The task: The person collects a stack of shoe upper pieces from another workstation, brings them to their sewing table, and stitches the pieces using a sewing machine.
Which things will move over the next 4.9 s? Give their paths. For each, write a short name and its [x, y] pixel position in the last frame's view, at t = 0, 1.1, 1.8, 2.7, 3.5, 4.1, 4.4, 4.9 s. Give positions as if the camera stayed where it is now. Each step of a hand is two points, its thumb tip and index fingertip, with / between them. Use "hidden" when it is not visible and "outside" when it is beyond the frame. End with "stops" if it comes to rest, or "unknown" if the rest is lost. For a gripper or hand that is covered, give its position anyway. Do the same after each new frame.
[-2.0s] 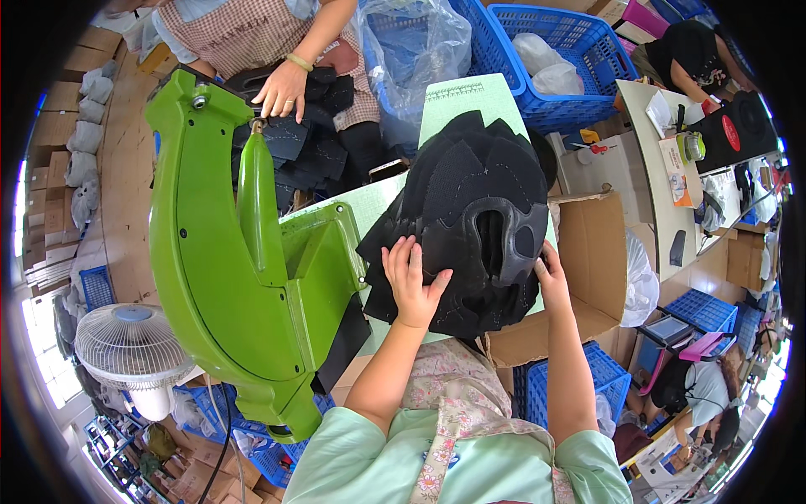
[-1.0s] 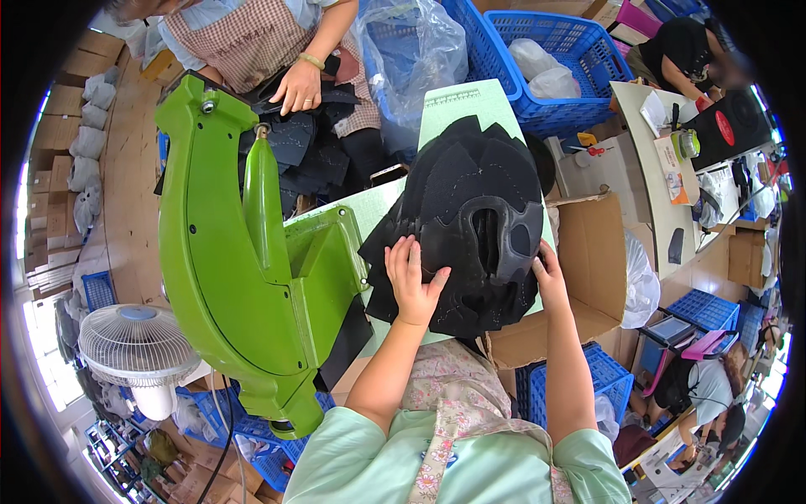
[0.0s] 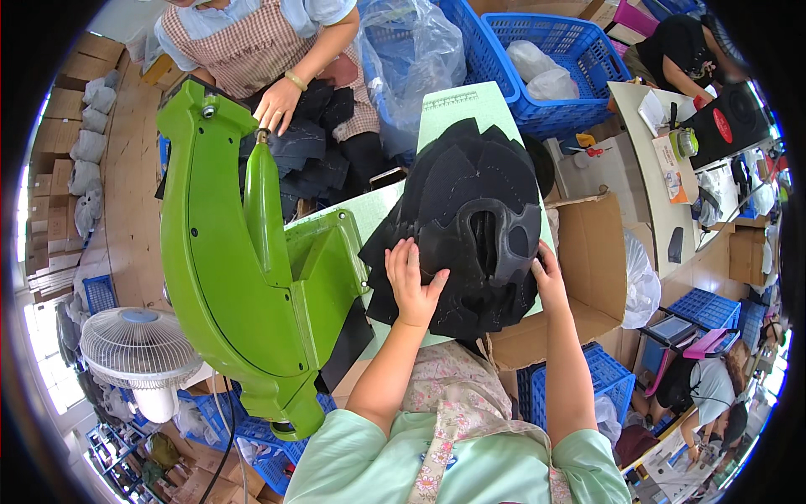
stack of black shoe uppers: [465, 232] [468, 233] [468, 233] [475, 243] [474, 285] [475, 307] [489, 315] [563, 413]
left hand: [448, 269]/[416, 243] [442, 264]/[405, 236] [423, 247]/[384, 218] [425, 229]/[405, 235] [408, 253]/[412, 255] unknown
right hand: [531, 261]/[535, 242] [530, 262]/[533, 242] [539, 249]/[540, 227] [531, 237]/[538, 228] [525, 283]/[531, 274] [512, 314]/[513, 296] [522, 327]/[521, 301] [567, 433]/[571, 402]

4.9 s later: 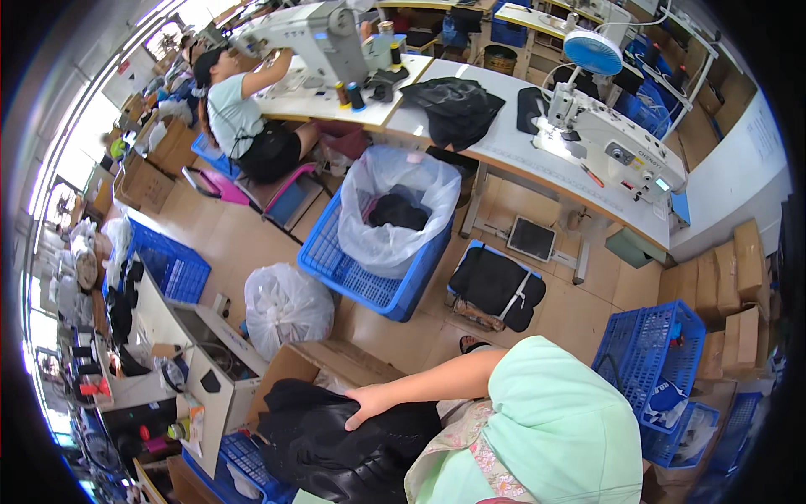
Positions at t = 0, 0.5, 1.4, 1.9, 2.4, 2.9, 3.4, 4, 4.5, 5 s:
stack of black shoe uppers: [346, 444] [404, 336] [380, 336] [395, 374] [409, 371] [413, 370] [407, 382] [392, 383] [383, 372] [378, 368]
right hand: [351, 430]/[344, 402] [427, 318]/[423, 294] [408, 312]/[403, 290] [420, 338]/[406, 320] [436, 330]/[420, 316] [430, 323]/[424, 315] [421, 327]/[419, 326] [429, 346]/[414, 324] [446, 351]/[419, 315] [447, 352]/[418, 315]

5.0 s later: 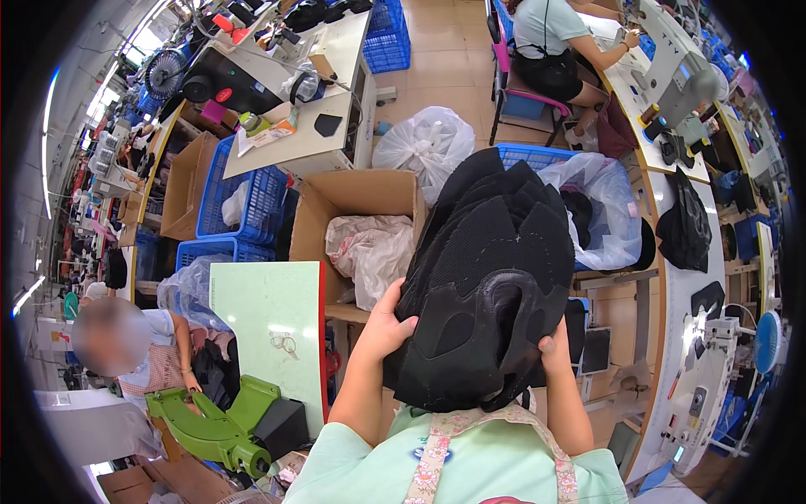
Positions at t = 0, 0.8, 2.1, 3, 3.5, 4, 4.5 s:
stack of black shoe uppers: [486, 287] [425, 309] [435, 310] [559, 354] [595, 373] [592, 377] [592, 385]
left hand: [421, 318]/[409, 278] [377, 324]/[367, 306] [385, 305]/[384, 297] unknown
right hand: [543, 346]/[542, 295] [490, 302]/[490, 273] [498, 297]/[499, 279] [594, 358]/[590, 339] [622, 379]/[613, 363] [626, 374]/[618, 363] [627, 371]/[618, 355]

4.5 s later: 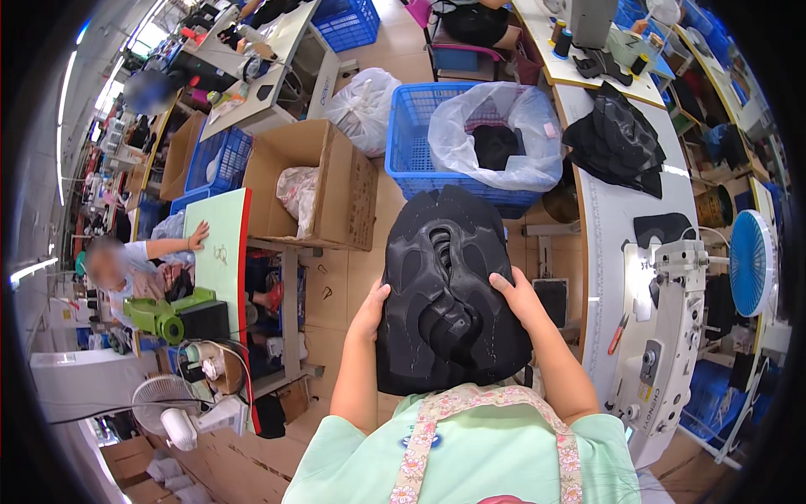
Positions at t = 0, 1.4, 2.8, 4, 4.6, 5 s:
stack of black shoe uppers: [448, 291] [437, 271] [479, 300] [525, 166] [542, 109] [540, 115]
left hand: [388, 285]/[395, 273] [381, 235]/[395, 237] [409, 274]/[425, 276] [453, 148]/[466, 155] unknown
right hand: [491, 276]/[502, 269] [479, 262]/[493, 266] [519, 290]/[531, 286] [569, 159]/[580, 171] [560, 120]/[573, 135] [562, 122]/[573, 135]

